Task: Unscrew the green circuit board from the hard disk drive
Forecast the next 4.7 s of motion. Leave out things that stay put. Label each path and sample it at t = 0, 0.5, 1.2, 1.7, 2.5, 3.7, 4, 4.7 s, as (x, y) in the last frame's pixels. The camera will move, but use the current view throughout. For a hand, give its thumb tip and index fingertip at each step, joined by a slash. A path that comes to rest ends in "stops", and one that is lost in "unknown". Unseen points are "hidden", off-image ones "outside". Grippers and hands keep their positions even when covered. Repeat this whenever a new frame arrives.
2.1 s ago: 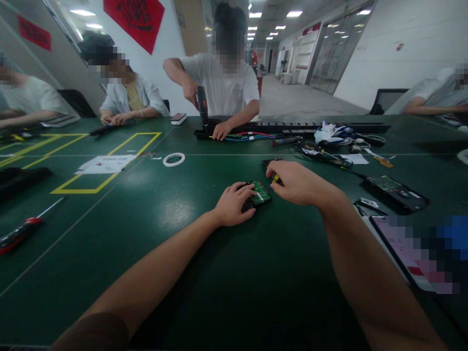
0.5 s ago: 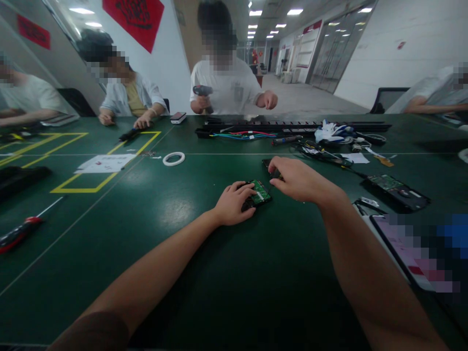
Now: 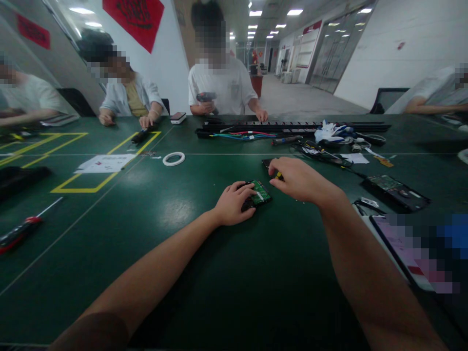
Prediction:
right hand: (274, 180)/(272, 177) (273, 181)/(270, 174) (276, 181)/(269, 176) (274, 180)/(269, 173) (275, 181)/(269, 175) (272, 180)/(266, 171) stops

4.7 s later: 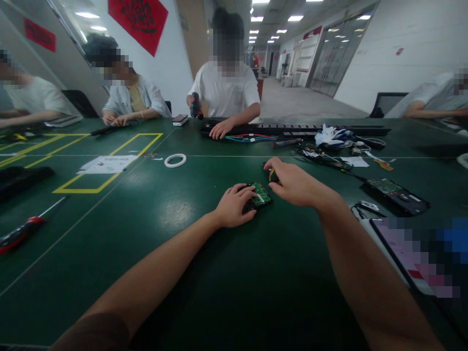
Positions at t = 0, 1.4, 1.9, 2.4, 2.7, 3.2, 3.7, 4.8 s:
black and yellow screwdriver: (273, 177) (282, 179) (274, 179) (279, 178) (278, 181) (277, 179) (278, 176) (279, 175)
right hand: (272, 184)/(265, 170) (276, 186)/(290, 164) (267, 186)/(276, 166) (272, 183)/(284, 164) (269, 187)/(279, 167) (269, 185)/(281, 167) stops

